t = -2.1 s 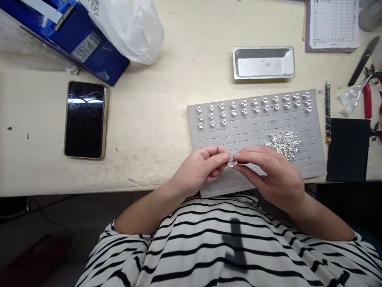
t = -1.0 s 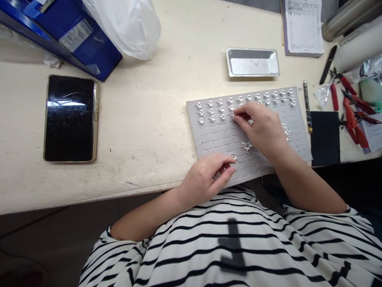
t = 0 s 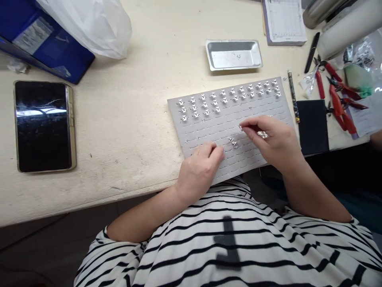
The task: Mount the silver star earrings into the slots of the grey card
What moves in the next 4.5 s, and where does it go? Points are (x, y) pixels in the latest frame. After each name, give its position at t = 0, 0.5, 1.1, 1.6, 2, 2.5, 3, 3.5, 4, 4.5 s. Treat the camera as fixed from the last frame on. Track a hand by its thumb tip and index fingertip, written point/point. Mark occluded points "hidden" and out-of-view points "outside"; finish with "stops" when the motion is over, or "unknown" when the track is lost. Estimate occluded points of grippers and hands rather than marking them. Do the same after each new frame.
silver star earring: (220, 153) (220, 154) (220, 150) (222, 151) (241, 105) (229, 106) stops
silver star earring: (241, 128) (225, 108) (218, 109) stops
silver star earring: hidden hidden hidden hidden hidden hidden (232, 146) (221, 155) (196, 153) (183, 127)
left hand: (221, 155)/(221, 155) (220, 155)/(217, 158) (220, 147)/(220, 154) (220, 150)/(221, 150) (225, 158)/(225, 156) (225, 158)/(226, 156) (226, 158)/(227, 144) (218, 157)/(222, 156) (200, 159)/(202, 148) (197, 155)/(196, 149)
right hand: (245, 129)/(239, 127) (229, 107)/(222, 111) (234, 150)/(225, 143) (227, 153)/(219, 148) (243, 107)/(239, 105) (243, 113)/(237, 107) (232, 143)/(230, 142) (224, 158)/(221, 152) (208, 152)/(198, 150) (191, 128)/(191, 131)

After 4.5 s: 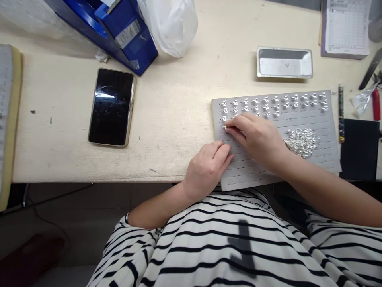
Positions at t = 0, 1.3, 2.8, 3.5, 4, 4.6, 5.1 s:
silver star earring: hidden (250, 159) (237, 124) stops
silver star earring: hidden hidden (288, 132) (257, 153) (246, 153) (225, 133) (225, 133)
left hand: (232, 155)/(231, 150) (248, 162)/(247, 163) (240, 160)/(242, 153) (253, 160)/(254, 153) (243, 160)/(247, 153) (233, 159)/(233, 152) (221, 152)/(231, 137)
right hand: (229, 128)/(227, 131) (254, 166)/(251, 160) (291, 134)/(286, 133) (259, 154)/(260, 152) (247, 156)/(246, 154) (233, 141)/(223, 139) (242, 148)/(237, 143)

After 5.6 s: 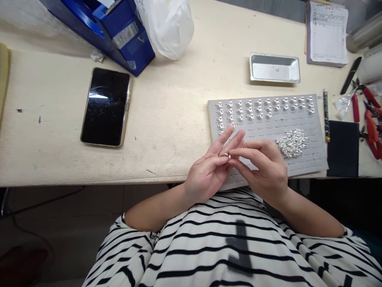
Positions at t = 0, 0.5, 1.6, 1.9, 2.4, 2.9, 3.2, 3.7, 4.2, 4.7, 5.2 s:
silver star earring: (227, 156) (237, 161) (233, 132) (232, 132) (235, 132) stops
silver star earring: hidden hidden hidden hidden (290, 133) (262, 149) (267, 154) (291, 115) (279, 113) (278, 115) (281, 114)
left hand: (228, 158)/(236, 128) (236, 156)/(238, 157) (242, 169)/(240, 170) (240, 168)/(238, 169) (254, 181)/(256, 178) (276, 156)/(274, 149) (274, 152)/(264, 157) (265, 150)/(265, 148) (266, 153)/(272, 154) stops
right hand: (230, 158)/(231, 153) (235, 165)/(241, 160) (235, 135)/(234, 133) (233, 136)/(230, 135) (293, 132)/(295, 130) (269, 157)/(264, 154) (270, 158)/(273, 154) (289, 121)/(289, 118) (280, 114)/(280, 116) (280, 115)/(282, 116) (285, 114)/(284, 114)

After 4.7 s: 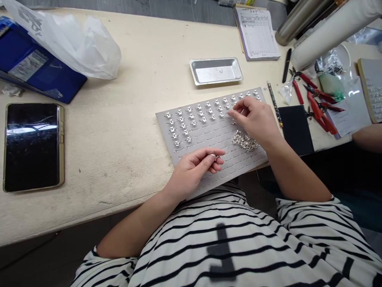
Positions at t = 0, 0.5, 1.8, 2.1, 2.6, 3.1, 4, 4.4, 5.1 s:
silver star earring: (234, 122) (234, 122) (234, 122) (234, 122) (234, 122) (241, 107) (238, 108) stops
left hand: (216, 154)/(225, 153) (217, 154)/(225, 155) (216, 155)/(225, 154) (216, 155)/(225, 154) (216, 155)/(225, 154) (216, 155)/(225, 154) (215, 155)/(225, 154) (216, 155)/(224, 154) (220, 155)/(215, 154)
right hand: (230, 112)/(233, 113) (235, 111)/(234, 111) (236, 116)/(227, 118) (238, 110)/(233, 108) (234, 118)/(232, 117) (243, 110)/(239, 107) (245, 109)/(237, 113) (239, 110)/(237, 110) (222, 164)/(217, 161)

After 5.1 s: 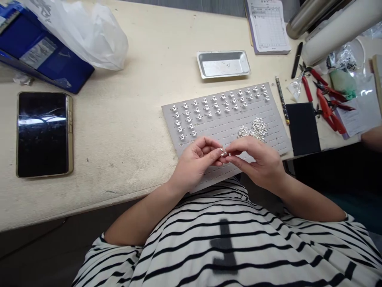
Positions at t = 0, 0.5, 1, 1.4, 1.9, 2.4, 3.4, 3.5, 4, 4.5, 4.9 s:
silver star earring: (224, 153) (244, 123) (251, 102) stops
silver star earring: hidden hidden hidden hidden (261, 124) (268, 120) (266, 112) (267, 111) (267, 113) (269, 109) (262, 101)
right hand: (227, 159)/(223, 155) (247, 127)/(241, 124) (252, 103)/(253, 103) (258, 113)/(257, 112) (266, 124)/(261, 123) (272, 119)/(270, 116) (272, 114)/(267, 113) (273, 111)/(267, 111) (268, 114)/(265, 112) (271, 110)/(264, 111) (264, 101)/(256, 103)

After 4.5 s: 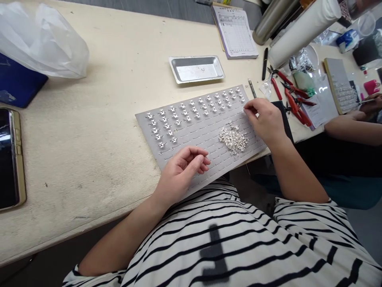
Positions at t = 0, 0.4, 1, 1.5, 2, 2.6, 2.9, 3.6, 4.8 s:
silver star earring: (244, 109) (237, 102) stops
silver star earring: hidden hidden hidden (238, 111) (242, 112) (246, 105) (243, 102) stops
silver star earring: hidden hidden hidden hidden (236, 126) (236, 126) (236, 126) (236, 126) (243, 109)
right hand: (246, 110)/(241, 111) (239, 102)/(233, 105) (239, 104)/(234, 108) (239, 113)/(236, 114) (243, 116)/(243, 109) (246, 105)/(247, 108) (243, 103)/(247, 107) (251, 101)/(251, 105) (244, 113)/(243, 111)

